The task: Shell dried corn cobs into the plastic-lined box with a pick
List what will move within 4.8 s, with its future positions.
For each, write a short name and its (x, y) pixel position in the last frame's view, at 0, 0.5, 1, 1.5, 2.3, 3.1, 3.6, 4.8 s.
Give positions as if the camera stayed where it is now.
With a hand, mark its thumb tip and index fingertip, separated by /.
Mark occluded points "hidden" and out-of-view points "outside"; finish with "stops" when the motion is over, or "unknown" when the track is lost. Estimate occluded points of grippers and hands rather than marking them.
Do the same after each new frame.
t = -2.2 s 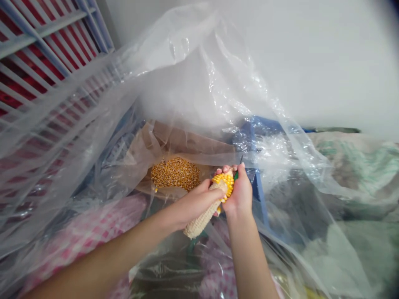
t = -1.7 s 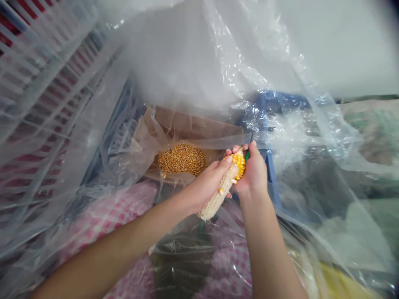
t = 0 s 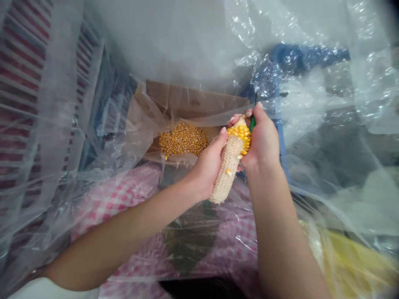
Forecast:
partly shelled corn cob: (230, 162) (234, 156) (230, 158) (237, 156) (232, 158) (233, 159) (229, 159) (229, 161)
green-handled metal pick: (254, 118) (256, 115) (252, 117) (261, 113) (252, 116) (252, 116) (247, 117) (246, 116)
left hand: (228, 128)/(243, 136) (230, 134)/(238, 132) (229, 124)/(245, 127) (234, 134)/(246, 130) (231, 128)/(245, 125) (237, 128)/(246, 123) (231, 120)/(244, 115) (243, 129)/(247, 121)
right hand: (262, 102)/(249, 116) (265, 94)/(252, 114) (262, 95)/(247, 115) (269, 96)/(257, 114) (266, 90)/(247, 115) (259, 98)/(249, 115) (259, 90)/(244, 115) (257, 93)/(240, 116)

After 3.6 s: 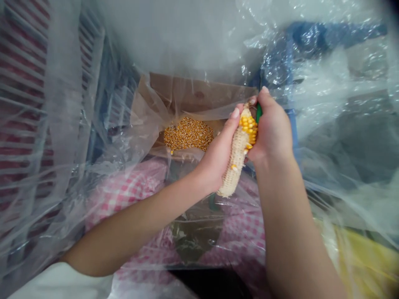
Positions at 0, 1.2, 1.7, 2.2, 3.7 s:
left hand: (241, 109)/(255, 104) (254, 119)/(257, 111) (251, 117)/(258, 110) unknown
right hand: (274, 75)/(255, 104) (271, 78)/(250, 105) (272, 81)/(255, 105) (265, 85)/(254, 105) (265, 84)/(253, 105)

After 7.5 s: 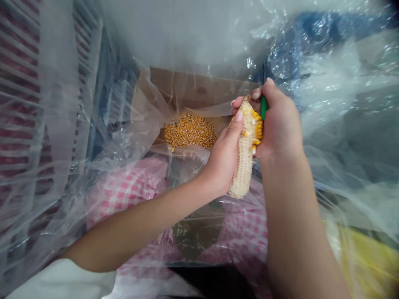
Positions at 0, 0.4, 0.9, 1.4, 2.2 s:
partly shelled corn cob: (244, 149) (240, 150) (242, 152) (246, 150) (253, 149)
green-handled metal pick: (264, 100) (259, 101) (259, 100) (265, 98) (278, 95)
left hand: (241, 113)/(252, 104) (235, 113)/(249, 102) (243, 115)/(253, 107) (234, 116)/(247, 108) (268, 124)/(263, 113)
right hand: (273, 74)/(260, 100) (265, 75)/(252, 100) (262, 79)/(253, 100) (271, 73)/(260, 96) (282, 75)/(271, 96)

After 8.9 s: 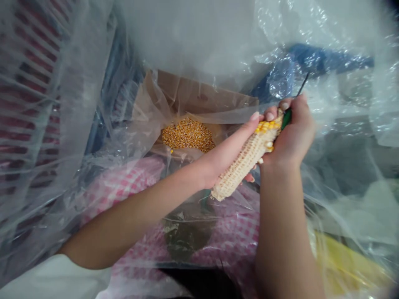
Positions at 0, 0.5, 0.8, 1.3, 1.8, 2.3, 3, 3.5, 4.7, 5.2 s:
partly shelled corn cob: (248, 158) (253, 155) (255, 158) (258, 157) (265, 160) (254, 155) (256, 159) (252, 156) stops
green-handled metal pick: (292, 106) (298, 103) (298, 101) (299, 102) (304, 101) (291, 101) (290, 107) (286, 108) stops
left hand: (263, 119)/(285, 140) (275, 127)/(281, 141) (285, 135)/(280, 142) (274, 128)/(286, 139) (282, 134)/(288, 136) (274, 121)/(279, 134) (272, 129)/(268, 130) (266, 123)/(275, 129) (272, 126)/(265, 136) (272, 128)/(264, 127)
right hand: (308, 92)/(286, 111) (312, 92)/(291, 109) (313, 88)/(292, 108) (319, 87)/(295, 107) (324, 89)/(303, 106) (305, 88)/(287, 109) (303, 96)/(289, 111) (297, 98)/(285, 112) (290, 100)/(283, 113) (292, 100)/(282, 113)

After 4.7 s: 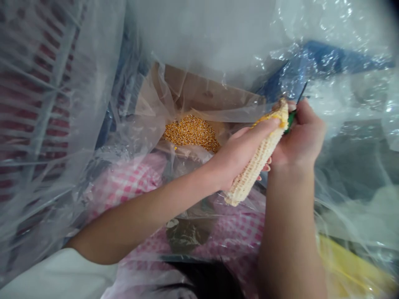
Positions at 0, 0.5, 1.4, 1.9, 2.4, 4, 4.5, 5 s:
partly shelled corn cob: (259, 154) (261, 155) (259, 153) (262, 155) (260, 156) (265, 144) stops
green-handled metal pick: (294, 111) (296, 109) (298, 96) (302, 96) (298, 97) (314, 100) stops
left hand: (285, 126)/(276, 136) (284, 128)/(275, 127) (280, 121)/(279, 112) (284, 125)/(283, 115) (280, 127)/(277, 115) (281, 121)/(292, 135) unknown
right hand: (302, 100)/(296, 112) (304, 99)/(294, 113) (311, 89)/(289, 105) (312, 88)/(291, 105) (304, 93)/(287, 107) (329, 92)/(310, 102) (329, 93)/(311, 99) (323, 93)/(308, 98)

